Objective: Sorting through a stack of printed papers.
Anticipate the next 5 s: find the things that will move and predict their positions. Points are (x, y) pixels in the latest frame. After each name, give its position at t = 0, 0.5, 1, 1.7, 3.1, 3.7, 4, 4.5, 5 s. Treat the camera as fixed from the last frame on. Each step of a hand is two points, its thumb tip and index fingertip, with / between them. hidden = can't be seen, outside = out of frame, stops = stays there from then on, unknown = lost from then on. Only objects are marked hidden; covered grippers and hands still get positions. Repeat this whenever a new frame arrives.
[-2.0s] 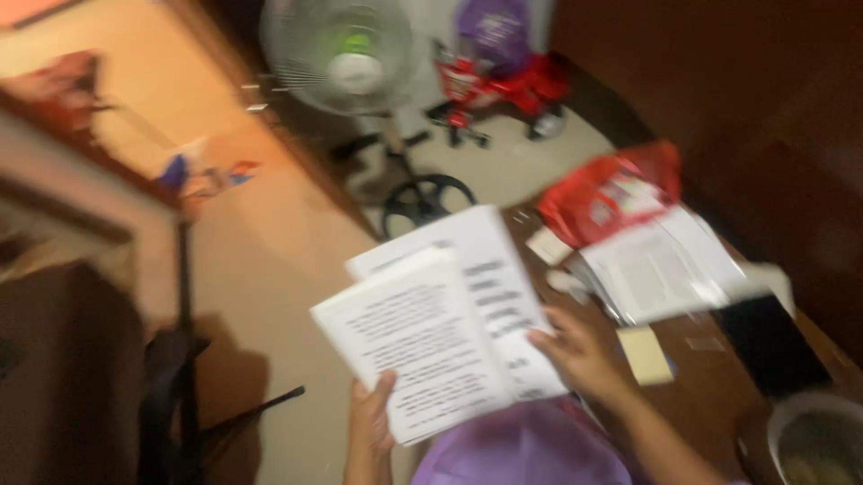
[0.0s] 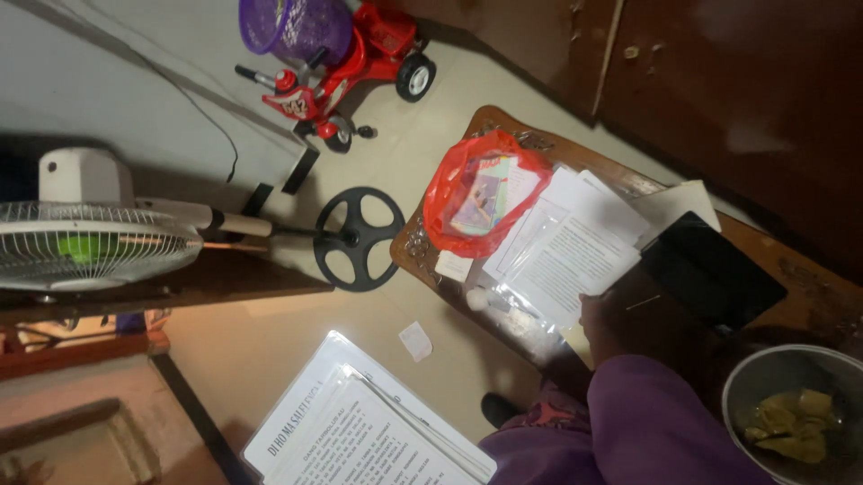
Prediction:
double-sided printed sheet: (573, 271) (573, 263) (529, 272) outside outside outside outside outside outside
right hand: (572, 277)/(580, 281) (589, 276)/(591, 282) (589, 274)/(584, 259) (430, 451)/(418, 411) (426, 450)/(410, 408) outside outside (431, 420)/(435, 402) (418, 431)/(409, 409)

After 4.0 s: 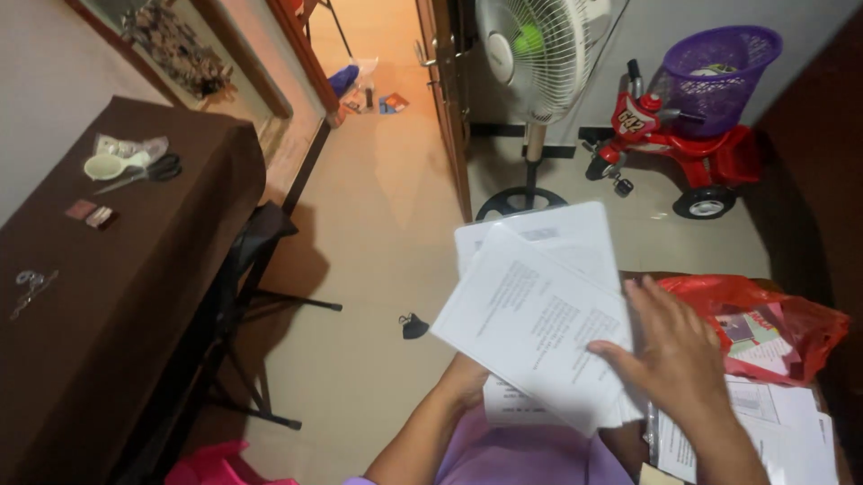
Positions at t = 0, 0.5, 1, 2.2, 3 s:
stack of printed papers: (537, 303) (545, 309) (545, 316) (558, 313) (570, 317)
double-sided printed sheet: (537, 327) (601, 330) (586, 306) (720, 415) hidden
left hand: (518, 340)/(529, 320) (526, 353)/(527, 326) (528, 347)/(531, 321) (534, 353)/(540, 328) (538, 355)/(548, 330)
right hand: (587, 356)/(621, 295) (668, 361)/(672, 358) (672, 355)/(669, 340) (743, 406)/(724, 384) (661, 389)/(660, 377)

